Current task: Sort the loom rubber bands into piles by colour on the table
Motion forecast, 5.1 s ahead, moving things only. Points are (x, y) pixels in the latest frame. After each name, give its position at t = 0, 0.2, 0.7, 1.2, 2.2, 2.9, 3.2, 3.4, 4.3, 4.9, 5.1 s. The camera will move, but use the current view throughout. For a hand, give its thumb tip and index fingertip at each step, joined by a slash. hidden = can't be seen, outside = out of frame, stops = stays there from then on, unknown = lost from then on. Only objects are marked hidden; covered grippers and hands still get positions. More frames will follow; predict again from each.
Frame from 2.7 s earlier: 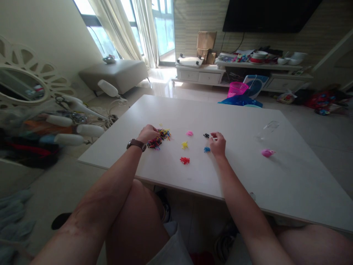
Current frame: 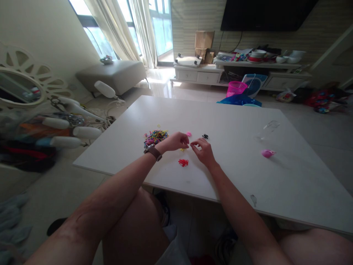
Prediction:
left hand: (189, 147)/(188, 146) (187, 145)/(187, 146) (182, 141)/(182, 142) (187, 146)/(188, 145) (186, 134)/(186, 131) (161, 131)/(162, 130) (161, 137)/(162, 135) (161, 139)/(162, 137) (162, 133)/(162, 134) stops
right hand: (192, 145)/(191, 147) (192, 144)/(191, 147) (196, 142)/(196, 144) (194, 143)/(193, 146) (200, 141)/(198, 143) stops

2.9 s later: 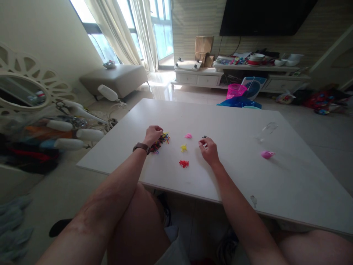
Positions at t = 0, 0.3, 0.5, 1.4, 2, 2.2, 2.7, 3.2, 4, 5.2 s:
left hand: (162, 132)/(163, 131) (162, 138)/(162, 137) (162, 141)/(163, 139) (163, 135)/(162, 136) (162, 135)/(161, 133) (163, 135)/(161, 133) (165, 135)/(164, 132) (163, 132)/(162, 129) (156, 128)/(157, 124) (160, 143)/(161, 141)

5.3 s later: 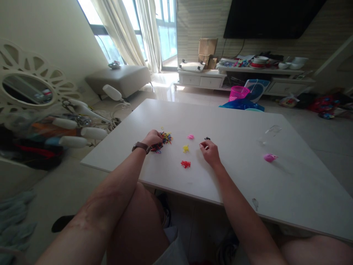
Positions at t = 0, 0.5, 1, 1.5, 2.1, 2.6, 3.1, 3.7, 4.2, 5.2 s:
blue loom band: hidden hidden (184, 143) (191, 149) (192, 150) (192, 150) (192, 149) (195, 145) (208, 143) hidden
left hand: (162, 143)/(163, 141) (165, 140)/(162, 141) (183, 144)/(181, 144) (190, 149)/(188, 150) (194, 152)/(189, 151) (192, 152)/(189, 151) (191, 149)/(189, 149) (190, 146)/(188, 148) (191, 146)/(191, 148) (192, 146)/(193, 145)
right hand: (201, 145)/(200, 147) (201, 145)/(200, 147) (193, 149)/(193, 147) (192, 149)/(191, 149) (193, 149)/(192, 150) (194, 148)/(193, 150) (194, 148)/(193, 150) (201, 144)/(201, 146) (208, 142)/(208, 144) (199, 146)/(199, 147)

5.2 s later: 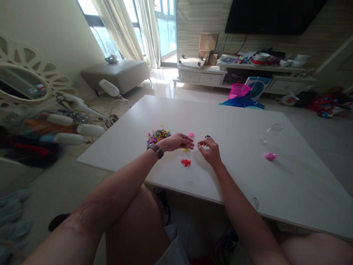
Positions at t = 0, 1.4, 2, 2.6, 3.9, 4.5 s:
left hand: (191, 144)/(192, 143) (191, 141)/(190, 138) (193, 140)/(190, 137) (189, 134)/(184, 134) (167, 140)/(169, 140) (167, 137)/(168, 137)
right hand: (199, 144)/(199, 146) (188, 154)/(187, 149) (186, 156)/(183, 148) (202, 142)/(200, 140) (208, 140)/(206, 141) (208, 140)/(206, 142)

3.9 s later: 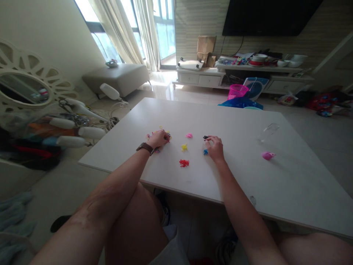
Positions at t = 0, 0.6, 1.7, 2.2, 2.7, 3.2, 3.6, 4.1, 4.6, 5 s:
left hand: (167, 141)/(169, 142) (167, 139)/(168, 138) (167, 136)/(165, 136) (167, 140)/(169, 140) (177, 141)/(175, 140) (191, 148)/(191, 146) (190, 146)/(189, 146) (185, 145)/(188, 147) (182, 146)/(183, 147) (187, 146)/(187, 148)
right hand: (207, 141)/(206, 142) (207, 141)/(205, 142) (207, 142)/(205, 143) (207, 143)/(205, 143) (203, 142)/(202, 143) (192, 148)/(191, 147) (193, 147)/(193, 148) stops

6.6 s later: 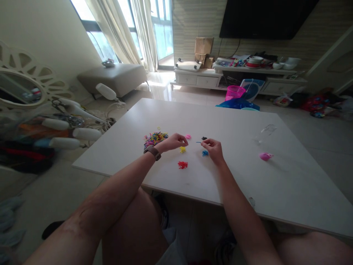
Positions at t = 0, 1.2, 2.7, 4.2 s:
left hand: (189, 146)/(188, 147) (187, 152)/(189, 148) (185, 143)/(183, 142) (161, 141)/(160, 139)
right hand: (201, 143)/(201, 145) (191, 150)/(190, 149) (187, 154)/(187, 155) (185, 159)/(184, 157)

